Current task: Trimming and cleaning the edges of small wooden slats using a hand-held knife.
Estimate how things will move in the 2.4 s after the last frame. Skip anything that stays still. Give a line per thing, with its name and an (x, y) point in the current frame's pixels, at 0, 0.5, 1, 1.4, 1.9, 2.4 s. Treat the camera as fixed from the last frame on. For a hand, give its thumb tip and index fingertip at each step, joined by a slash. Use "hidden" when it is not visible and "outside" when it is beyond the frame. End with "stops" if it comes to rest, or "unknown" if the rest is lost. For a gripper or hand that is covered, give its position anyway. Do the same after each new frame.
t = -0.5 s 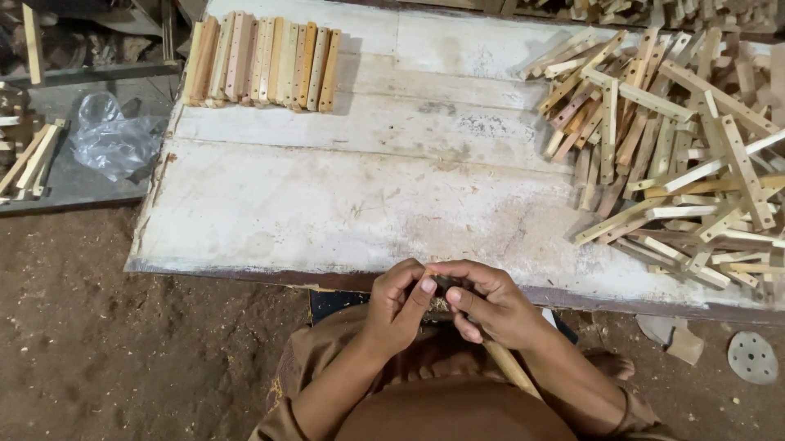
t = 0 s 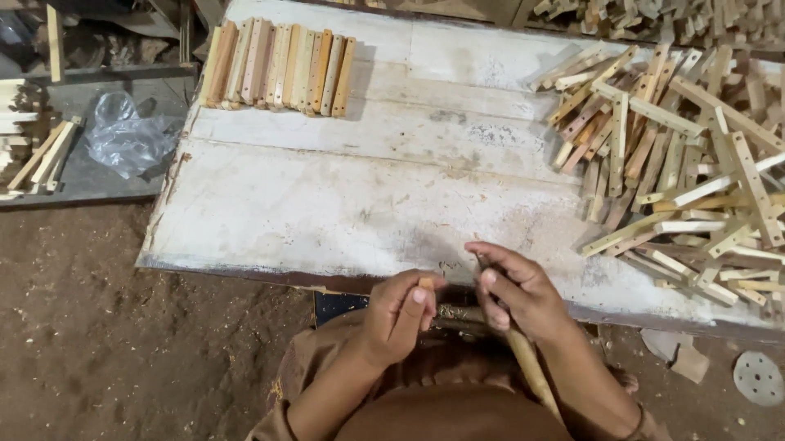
knife with long wooden handle: (521, 350) (501, 357) (521, 348) (521, 332) (420, 182) (319, 112)
small wooden slat with holes: (424, 294) (427, 284) (418, 322) (406, 318) (344, 144) (257, 63)
left hand: (423, 287)/(442, 287) (423, 274)/(432, 283) (426, 290)/(438, 294) (407, 334)/(411, 334) (350, 196)/(337, 177) (262, 101)/(254, 107)
right hand: (484, 273)/(468, 242) (450, 293)/(432, 265) (488, 261)/(474, 228) (491, 264)/(461, 254) (346, 99)/(355, 106) (271, 39)/(289, 34)

